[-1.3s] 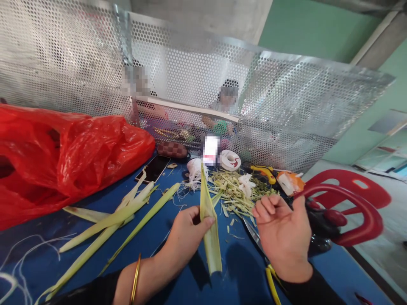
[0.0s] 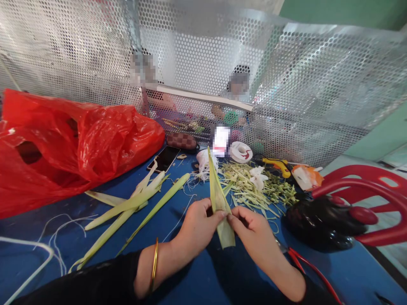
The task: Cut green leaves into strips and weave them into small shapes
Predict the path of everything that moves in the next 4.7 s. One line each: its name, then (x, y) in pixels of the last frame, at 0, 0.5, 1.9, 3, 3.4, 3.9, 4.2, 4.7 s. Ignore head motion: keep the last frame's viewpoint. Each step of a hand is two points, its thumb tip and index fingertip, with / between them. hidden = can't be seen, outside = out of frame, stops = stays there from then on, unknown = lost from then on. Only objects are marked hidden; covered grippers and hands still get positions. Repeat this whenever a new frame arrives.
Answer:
wide pale green leaf: (219, 203) (219, 198) (214, 194) (217, 190) (218, 187) (222, 192) (211, 198) (215, 201)
left hand: (227, 213)/(226, 213) (227, 210)/(225, 209) (227, 206)/(223, 207) (233, 219)/(232, 219) (233, 218)/(230, 220) (233, 211)/(229, 210) (225, 202)/(222, 207) (225, 210)/(223, 213)

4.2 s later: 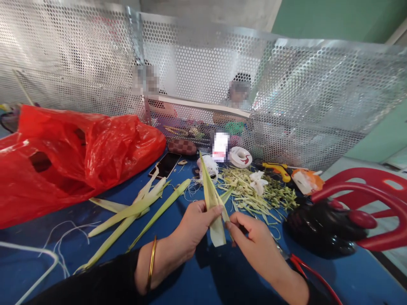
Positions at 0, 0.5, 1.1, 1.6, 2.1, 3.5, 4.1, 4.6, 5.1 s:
wide pale green leaf: (212, 203) (216, 206) (214, 207) (215, 209) (219, 207) (216, 243) (215, 244) (213, 247) (218, 251)
narrow green leaf strip: hidden hidden hidden hidden hidden (226, 251) (232, 249) (242, 249) (228, 252)
left hand: (225, 207)/(223, 213) (225, 215)/(223, 219) (229, 215)/(227, 223) (224, 217)/(221, 223) (222, 222)/(220, 224) (230, 217)/(228, 225) (230, 218)/(226, 228) (227, 218)/(222, 228) (230, 223)/(221, 230)
right hand: (228, 222)/(233, 237) (225, 220)/(228, 233) (229, 216)/(234, 233) (237, 210)/(241, 224) (248, 204)/(246, 217) (232, 217)/(237, 231) (232, 216)/(238, 232) (233, 219)/(239, 234) (236, 214)/(243, 228)

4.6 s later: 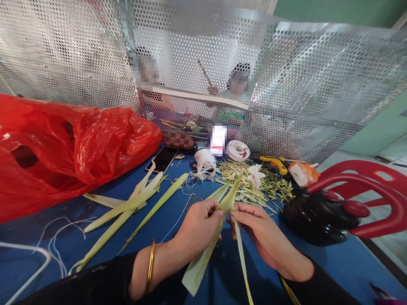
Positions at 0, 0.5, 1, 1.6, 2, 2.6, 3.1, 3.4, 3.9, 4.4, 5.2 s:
wide pale green leaf: (211, 239) (215, 243) (209, 245) (198, 245) (199, 236) (207, 238) (235, 202) (235, 202) (225, 188) (226, 193) (220, 196)
narrow green leaf strip: (239, 241) (225, 243) (227, 242) (236, 245) (266, 248) (239, 242) stops
left hand: (225, 211)/(220, 220) (227, 216)/(218, 222) (226, 209)/(220, 221) (218, 203)/(214, 214) (213, 199)/(209, 208) (223, 199)/(214, 210) (236, 221)/(230, 221) (233, 221)/(232, 226) (231, 206)/(228, 216) (227, 209)/(226, 214) (234, 208)/(230, 212)
right hand: (230, 212)/(236, 226) (233, 207)/(240, 220) (227, 211)/(232, 228) (232, 216)/(241, 235) (255, 224)/(263, 254) (230, 210)/(232, 209) (235, 201)/(242, 217) (236, 201)/(241, 217) (225, 214)/(232, 224) (260, 192)/(261, 203) (270, 187)/(268, 175)

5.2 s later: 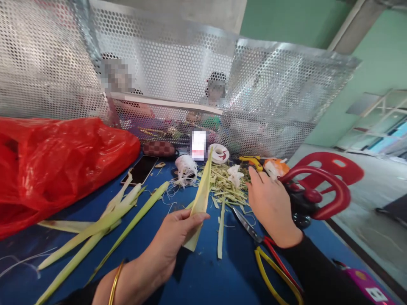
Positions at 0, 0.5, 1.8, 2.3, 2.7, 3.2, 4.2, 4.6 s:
wide pale green leaf: (200, 203) (202, 195) (206, 193) (207, 194) (207, 195) (207, 192) (208, 197) (208, 191)
right hand: (249, 187)/(246, 176) (203, 228)/(208, 242) (210, 221)/(213, 234) (209, 222)/(216, 235) (210, 224)/(217, 236) (210, 223)/(214, 236) (211, 219)/(218, 231) (209, 221)/(212, 234)

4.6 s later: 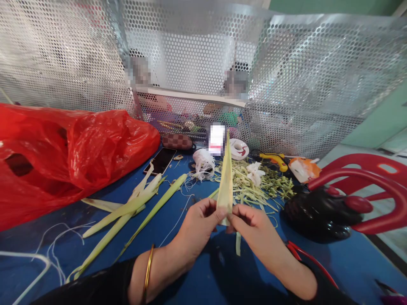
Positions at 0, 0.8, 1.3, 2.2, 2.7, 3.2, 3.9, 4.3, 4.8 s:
wide pale green leaf: (226, 185) (223, 195) (225, 192) (224, 204) (226, 208) (223, 209) (224, 209) (221, 219) (219, 226)
left hand: (230, 210)/(224, 216) (229, 210)/(222, 218) (235, 219)/(229, 219) (235, 213)/(237, 221) (239, 220)/(235, 227) (232, 210)/(229, 224) (235, 212)/(233, 229) (232, 209)/(231, 222) (230, 208)/(230, 235)
right hand: (227, 215)/(229, 228) (227, 215)/(230, 227) (229, 207)/(233, 219) (229, 218)/(228, 223) (230, 211)/(236, 225) (226, 216)/(227, 227) (228, 213)/(233, 227) (225, 212)/(233, 227) (226, 214)/(226, 231)

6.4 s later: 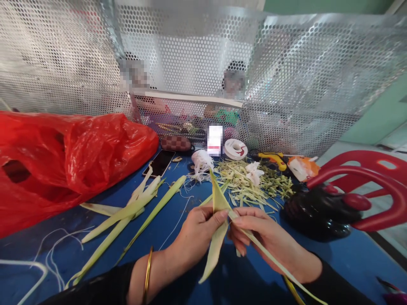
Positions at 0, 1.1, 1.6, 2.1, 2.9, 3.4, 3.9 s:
wide pale green leaf: (218, 229) (214, 246) (211, 250) (217, 234) (215, 237) (230, 209) (224, 196)
narrow green leaf strip: (254, 241) (303, 236) hidden hidden (255, 247) stops
left hand: (235, 210)/(231, 227) (226, 208)/(220, 225) (222, 213)/(219, 225) (227, 208)/(221, 225) (224, 203)/(221, 219) (232, 213)/(223, 221) (232, 212)/(223, 221)
right hand: (233, 220)/(239, 235) (274, 212)/(295, 236) unknown

